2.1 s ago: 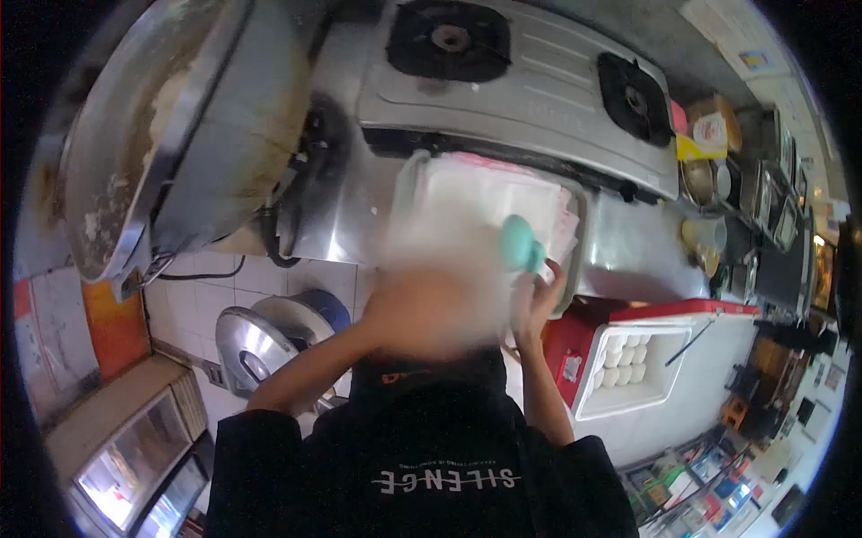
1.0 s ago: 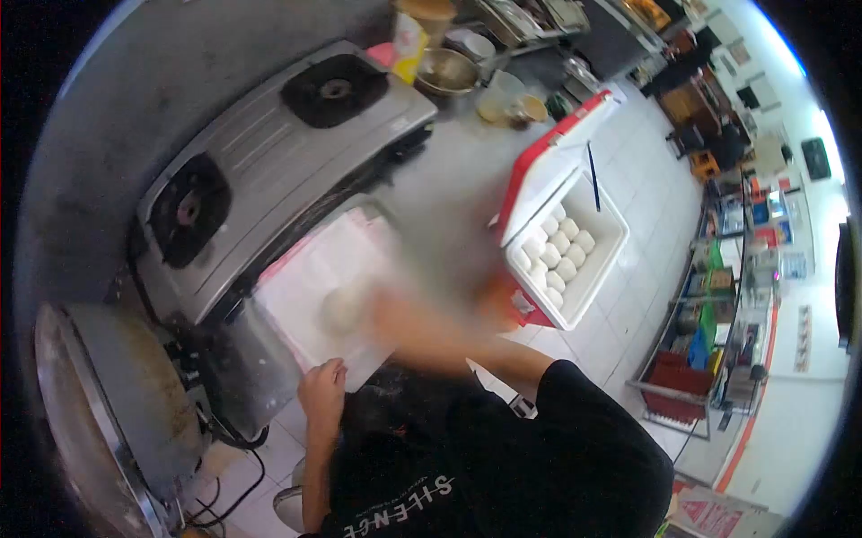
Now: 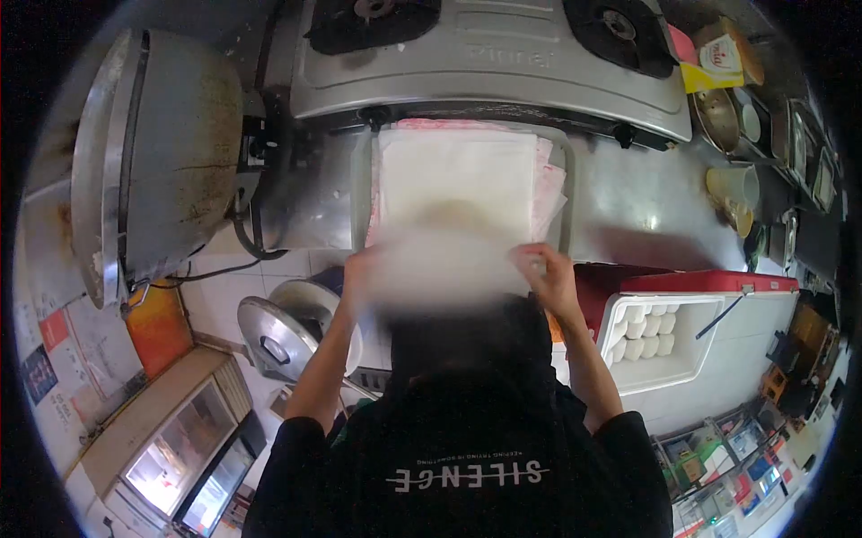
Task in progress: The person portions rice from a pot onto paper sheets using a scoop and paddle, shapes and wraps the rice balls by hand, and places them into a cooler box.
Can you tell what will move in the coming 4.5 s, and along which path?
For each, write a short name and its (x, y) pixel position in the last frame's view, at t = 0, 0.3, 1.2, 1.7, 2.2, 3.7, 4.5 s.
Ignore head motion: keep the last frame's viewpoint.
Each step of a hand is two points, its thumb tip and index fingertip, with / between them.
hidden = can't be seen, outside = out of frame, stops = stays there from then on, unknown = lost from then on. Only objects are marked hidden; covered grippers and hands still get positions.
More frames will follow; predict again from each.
white paper wrapper: (453, 222) (447, 245) (447, 251) (445, 249) (460, 248) (524, 372) (656, 414)
left hand: (393, 260)/(399, 257) (400, 219)/(402, 231) (450, 265)/(455, 245) (444, 264)/(449, 245) (413, 246)/(417, 234) (487, 313)/(494, 300) (627, 424)/(637, 387)
right hand: (516, 260)/(517, 251) (514, 210)/(521, 209) (473, 207)/(464, 195) (468, 251)/(458, 227) (496, 229)/(498, 221) (536, 395)/(549, 368) (629, 425)/(648, 398)

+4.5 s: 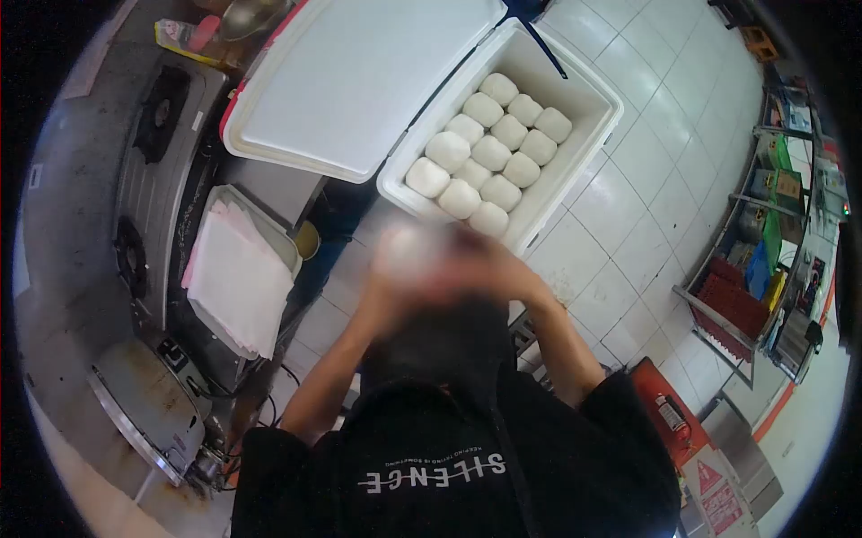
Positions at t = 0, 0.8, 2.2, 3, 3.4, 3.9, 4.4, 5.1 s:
teal plastic rice scoop: hidden hidden (143, 424) (141, 427) (140, 406) (146, 426) (163, 433) (168, 443)
white plastic rice paddle: hidden hidden (166, 451) (146, 488) (199, 483) (200, 469) (190, 470) (187, 472)
white paper wrapper: (408, 256) (485, 151) hidden hidden hidden hidden hidden hidden
left hand: (440, 291)/(420, 237) (366, 353)/(372, 353) (150, 438)/(149, 435) (155, 497)/(154, 494) (196, 492)/(195, 484) (199, 481)/(198, 473) (190, 481)/(190, 473) (188, 481)/(187, 475)
right hand: (439, 290)/(441, 232) (475, 173)/(485, 162) (187, 426)/(187, 421) (146, 429)/(144, 424) (142, 409)/(137, 405) (143, 429)/(139, 423) (160, 437)/(160, 429) (165, 447)/(164, 438)

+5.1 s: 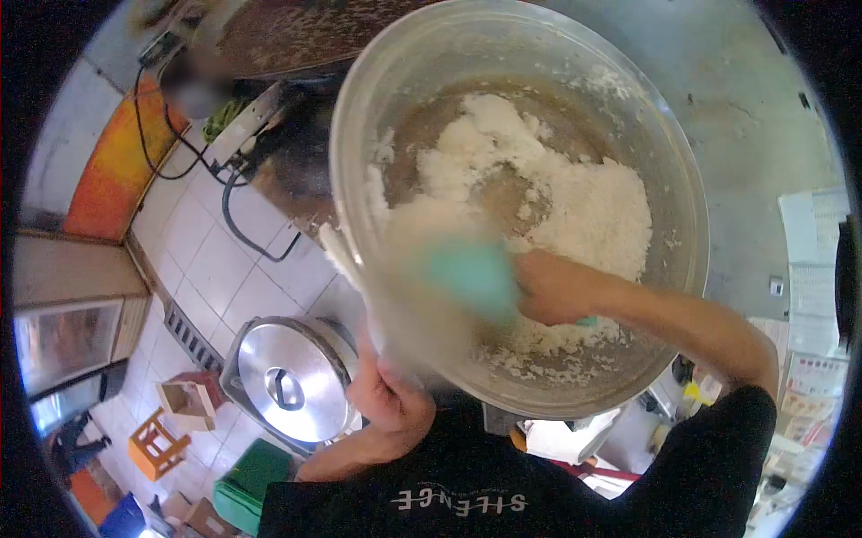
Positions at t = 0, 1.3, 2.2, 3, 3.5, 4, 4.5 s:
teal plastic rice scoop: (488, 278) (645, 220) (700, 362) (580, 422) (660, 434) (639, 400) hidden
white plastic rice paddle: (350, 272) (684, 186) (655, 312) hidden hidden hidden hidden
molded rice portion: hidden (638, 165) (722, 320) hidden hidden (579, 422) (579, 422)
left hand: (386, 353)/(369, 308) (641, 224)/(631, 202) (671, 292)/(692, 219) (546, 429)/(577, 394) (546, 455)/(548, 447) (557, 447)/(558, 443) (545, 446)/(549, 443)
right hand: (497, 280)/(508, 277) (660, 241)/(647, 240) (715, 380)/(706, 386) (576, 445)/(594, 432) (654, 459)/(666, 444) (646, 461)/(653, 431) (577, 472)/(582, 466)

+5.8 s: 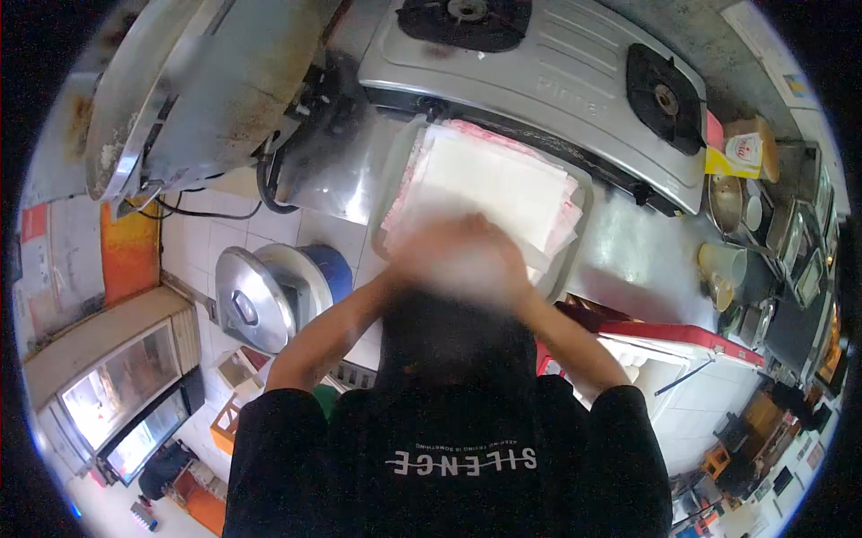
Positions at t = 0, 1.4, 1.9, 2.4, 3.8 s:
white paper wrapper: (467, 260) (465, 232) (463, 228) (453, 284) (582, 394)
left hand: (458, 259)/(465, 245) (444, 232)/(442, 227) (447, 238)/(465, 218) (457, 264)/(465, 258) (597, 431)/(594, 426)
right hand: (473, 249)/(470, 224) (486, 262)/(494, 255) (473, 261)/(470, 227) (470, 349)/(485, 321) (587, 402)/(599, 398)

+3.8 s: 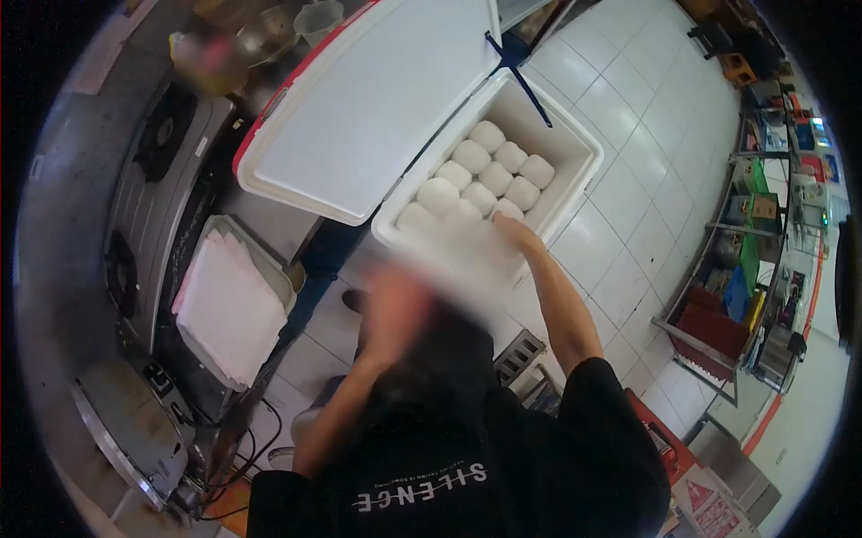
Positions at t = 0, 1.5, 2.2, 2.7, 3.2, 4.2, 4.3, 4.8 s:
teal plastic rice scoop: hidden (136, 490) (127, 454) (120, 431) (135, 456) (155, 475) (153, 477) (147, 468)
white plastic rice paddle: hidden (138, 436) (131, 424) (142, 499) (198, 492) (198, 500) stops
left hand: (415, 296)/(432, 286) (145, 454)/(145, 454) (140, 451)/(140, 447) (150, 518)/(148, 514) (177, 512)/(178, 504) stops
right hand: (489, 241)/(499, 219) (116, 477)/(116, 472) (137, 452)/(141, 448) (112, 411)/(108, 407) (128, 441)/(125, 438) (149, 462)/(145, 457) stops

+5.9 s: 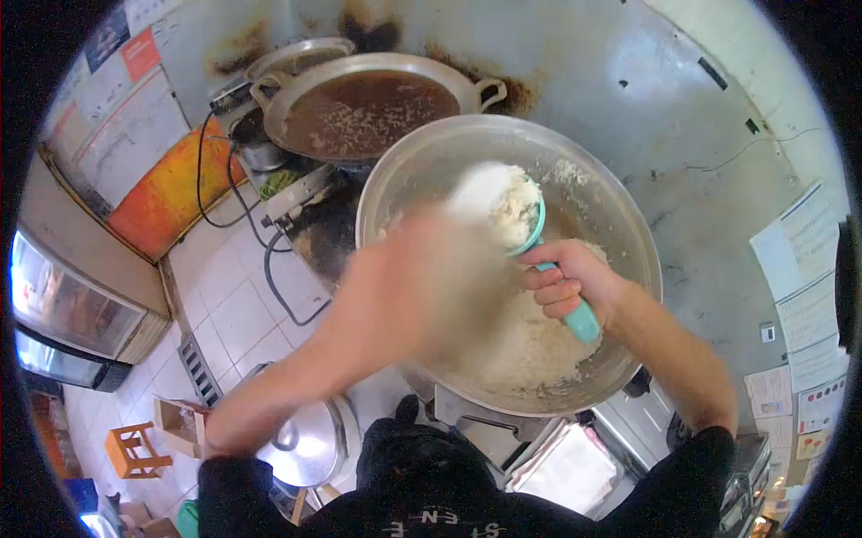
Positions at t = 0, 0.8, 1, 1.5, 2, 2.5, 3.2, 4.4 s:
teal plastic rice scoop: (537, 249) (568, 245) (572, 241) (596, 293) (586, 512) (558, 481) (562, 311) (553, 329)
white plastic rice paddle: (474, 196) (551, 202) (504, 189) (492, 220) (456, 283) (456, 283) (456, 283) hidden
molded rice portion: (513, 208) (570, 235) (576, 221) (621, 260) (610, 497) hidden hidden (576, 490)
white paper wrapper: (568, 471) (568, 471) (568, 471) (568, 471) (568, 471) (568, 471) (568, 471) (569, 490)
left hand: (427, 253)/(434, 218) (538, 245)/(531, 246) (507, 239)/(500, 248) (489, 232)/(478, 220) (560, 501)/(573, 481) (534, 495)/(562, 466) (519, 511)/(519, 506) (530, 509)/(531, 506)
right hand: (525, 261)/(537, 265) (572, 280)/(588, 288) (581, 268)/(599, 280) (642, 322)/(630, 328) (609, 514)/(595, 511) (571, 506)/(590, 498) (712, 414)/(695, 394) (561, 532)/(564, 527)

